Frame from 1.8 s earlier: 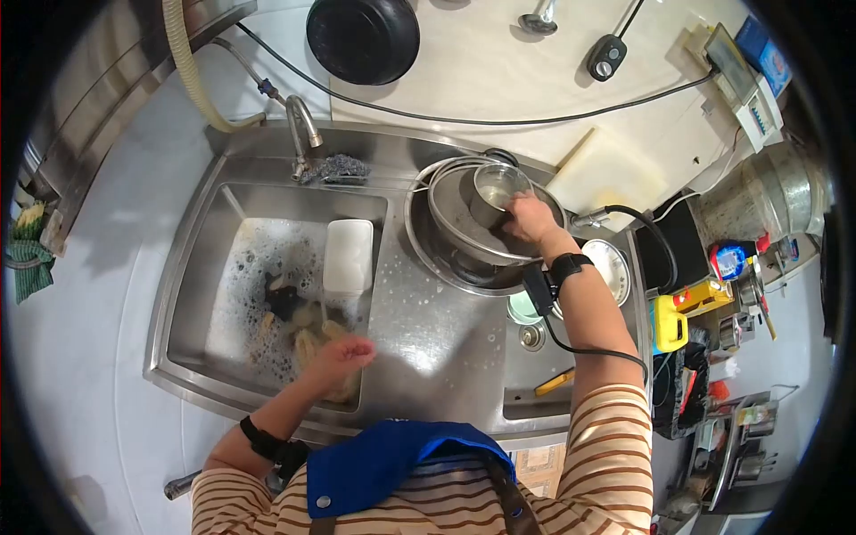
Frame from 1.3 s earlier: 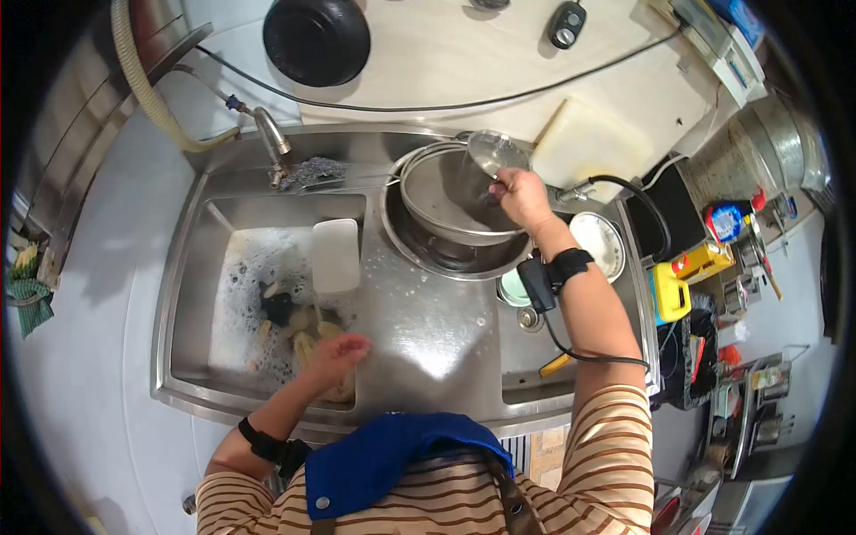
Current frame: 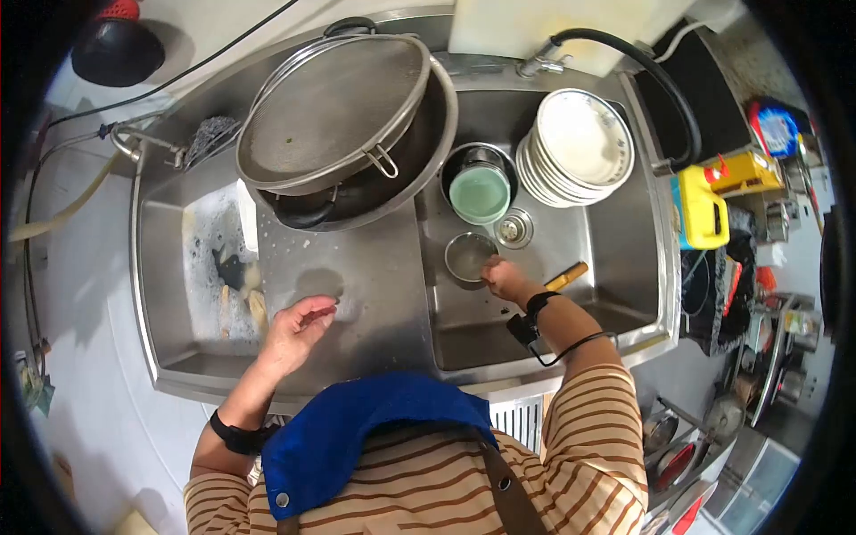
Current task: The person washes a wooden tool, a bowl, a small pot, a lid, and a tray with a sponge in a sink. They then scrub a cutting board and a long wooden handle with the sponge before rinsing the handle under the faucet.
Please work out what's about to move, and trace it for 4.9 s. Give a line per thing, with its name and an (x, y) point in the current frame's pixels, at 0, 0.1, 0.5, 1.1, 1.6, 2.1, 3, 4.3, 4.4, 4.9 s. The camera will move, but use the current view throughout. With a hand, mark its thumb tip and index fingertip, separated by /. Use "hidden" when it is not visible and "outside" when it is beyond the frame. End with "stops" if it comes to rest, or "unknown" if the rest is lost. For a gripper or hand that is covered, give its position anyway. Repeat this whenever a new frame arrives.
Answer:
small steel pot: (469, 258) (460, 254) (450, 235) hidden hidden hidden hidden hidden hidden hidden
black rectangular tray: (231, 272) (231, 272) (231, 272) (231, 272) (231, 272) (227, 281) (224, 264) (173, 309) (177, 304) (188, 265)
beige loofah sponge: (257, 308) (257, 308) (257, 308) (257, 308) (257, 308) (256, 311) (262, 287) (236, 263) (257, 273) (229, 273)
left hand: (328, 319)/(332, 306) (325, 318)/(328, 305) (319, 325)/(321, 317) (218, 301)/(219, 291) (255, 325)/(262, 314) (209, 274)/(209, 272) (210, 270)/(211, 269) (153, 296)/(162, 293) (154, 290)/(164, 288) (169, 256)/(176, 255)
right hand: (489, 282)/(484, 277) (478, 276)/(476, 273) (461, 255)/(460, 253) (301, 297)/(296, 290) (233, 281)/(234, 257) (244, 328)/(240, 313) (258, 282)/(258, 266) (226, 280)/(222, 256) (243, 288)/(244, 268) (218, 297)/(219, 272)

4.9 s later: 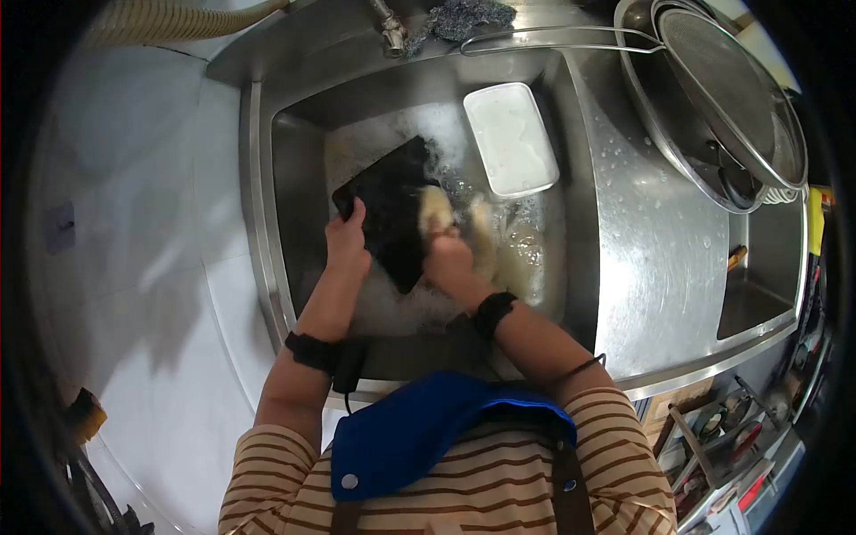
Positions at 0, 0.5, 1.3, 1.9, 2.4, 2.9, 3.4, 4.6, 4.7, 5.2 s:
black rectangular tray: (392, 211) (414, 249) (394, 250) (392, 249) (396, 237) (408, 238) (423, 242) (434, 190) (434, 187) (423, 199)
beige loofah sponge: (455, 225) (515, 236) (488, 225) (483, 231) (409, 226) (476, 245) (492, 277) (501, 233) (498, 229) (491, 228)
left hand: (357, 197)/(363, 196) (384, 262)/(412, 246) (373, 254)/(374, 247) (361, 251)/(359, 244) (392, 265)/(397, 232) (374, 248)/(388, 226) (395, 225)/(397, 223) (400, 141)/(387, 133) (404, 137)/(393, 144) (391, 174)/(385, 172)
right hand: (432, 259)/(434, 223) (515, 246)/(512, 211) (461, 249)/(460, 231) (457, 265)/(457, 253) (427, 256)/(407, 227) (455, 226)/(455, 211) (469, 324)/(471, 305) (515, 247)/(508, 222) (513, 245)/(505, 217) (504, 249)/(500, 212)

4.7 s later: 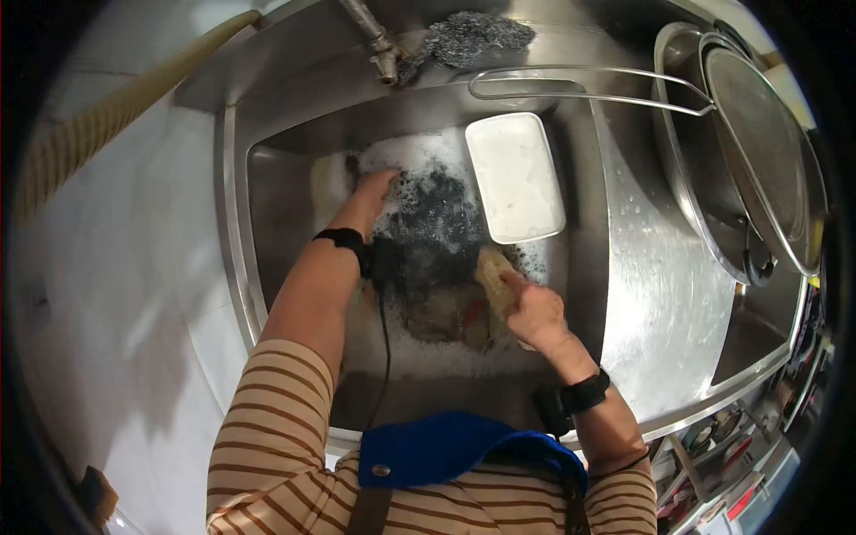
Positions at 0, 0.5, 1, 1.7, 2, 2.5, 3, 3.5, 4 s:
black rectangular tray: (428, 221) (418, 255) (401, 289) (782, 429) (786, 340) (716, 299) (732, 287) stops
beige loofah sponge: (499, 284) (493, 296) (477, 350) (558, 373) (530, 374) (543, 379) (557, 384) (514, 344) (512, 263)
long wooden tool: hidden hidden (393, 271) (393, 271) (393, 271) (393, 271) (393, 271) (393, 271) (417, 260)
left hand: (396, 169)/(383, 174) (383, 242)/(376, 236) (298, 345)/(301, 336) unknown
right hand: (515, 305)/(507, 274) (507, 319)/(504, 278) (477, 374)/(485, 345) (556, 403)/(561, 372) (538, 383)/(536, 353) (552, 406)/(549, 386) (567, 399)/(569, 367) (506, 338)/(531, 293) (516, 283)/(521, 251)

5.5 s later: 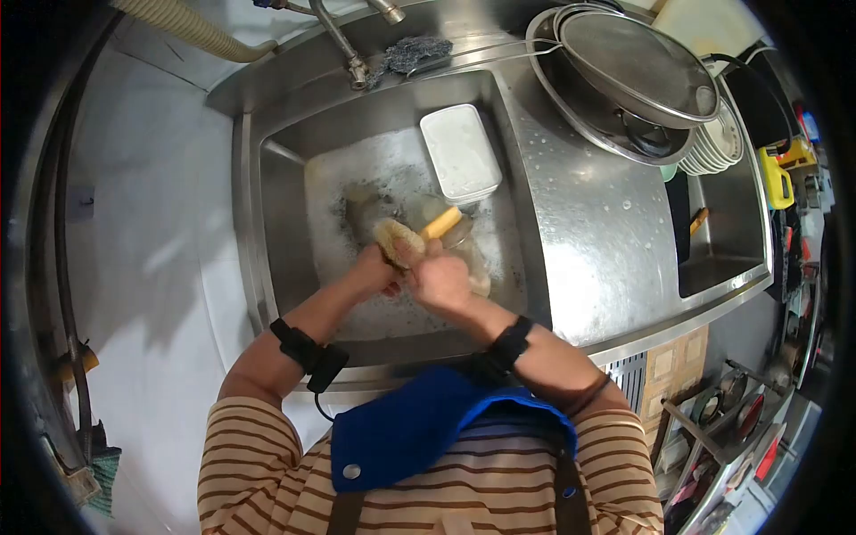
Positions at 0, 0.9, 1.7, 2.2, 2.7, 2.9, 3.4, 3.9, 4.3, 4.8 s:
beige loofah sponge: (421, 254) (485, 244) (472, 258) (449, 246) (471, 233) (494, 231) stops
long wooden tool: (425, 234) (355, 180) (418, 219) (419, 223) (373, 227) (392, 237) (437, 192) (429, 213) (437, 219) (441, 219)
left hand: (401, 271)/(398, 260) (363, 229)/(360, 225) (418, 271)/(403, 264) (420, 269)/(411, 269) (379, 261)/(362, 266) (399, 257)/(389, 263) (438, 253)/(431, 241) (413, 202)/(399, 159) (393, 184)/(400, 177) (394, 184)/(401, 180)
right hand: (424, 270)/(416, 256) (485, 229)/(487, 219) (421, 228)/(428, 220) (427, 241)/(424, 225) (471, 232)/(473, 214) (461, 246)/(457, 231) (424, 233)/(426, 235) (454, 254)/(462, 238) (468, 258)/(478, 238) (472, 258)/(483, 237)

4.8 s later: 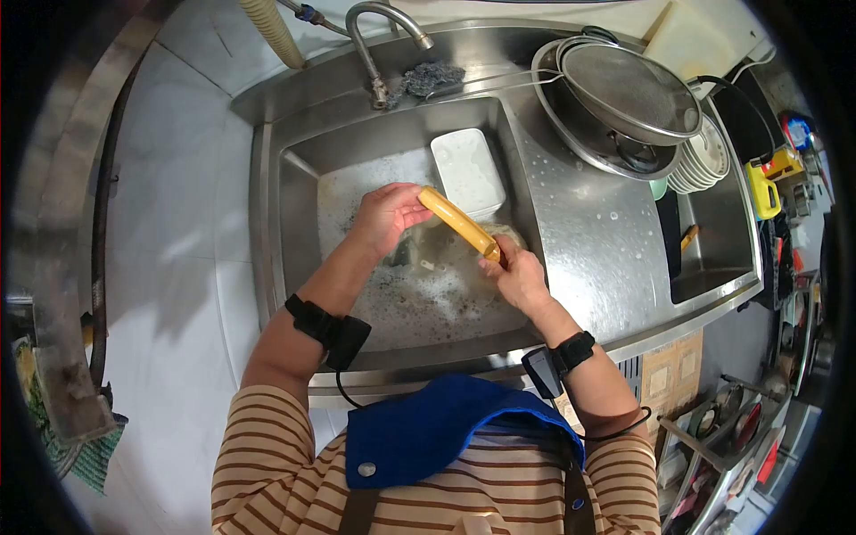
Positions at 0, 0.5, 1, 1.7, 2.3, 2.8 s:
long wooden tool: (459, 223) (463, 234) (462, 229) (436, 213) (425, 233) (421, 223)
left hand: (416, 192)/(422, 189) (472, 243)/(466, 195) (468, 239)/(464, 219) (432, 219)/(427, 170) (383, 257)/(381, 252) (391, 196)/(401, 197)
right hand: (483, 261)/(492, 243) (470, 271)/(471, 246) (471, 270)/(472, 248) (456, 243)/(458, 217) (432, 248)/(441, 249) (442, 256)/(453, 245)

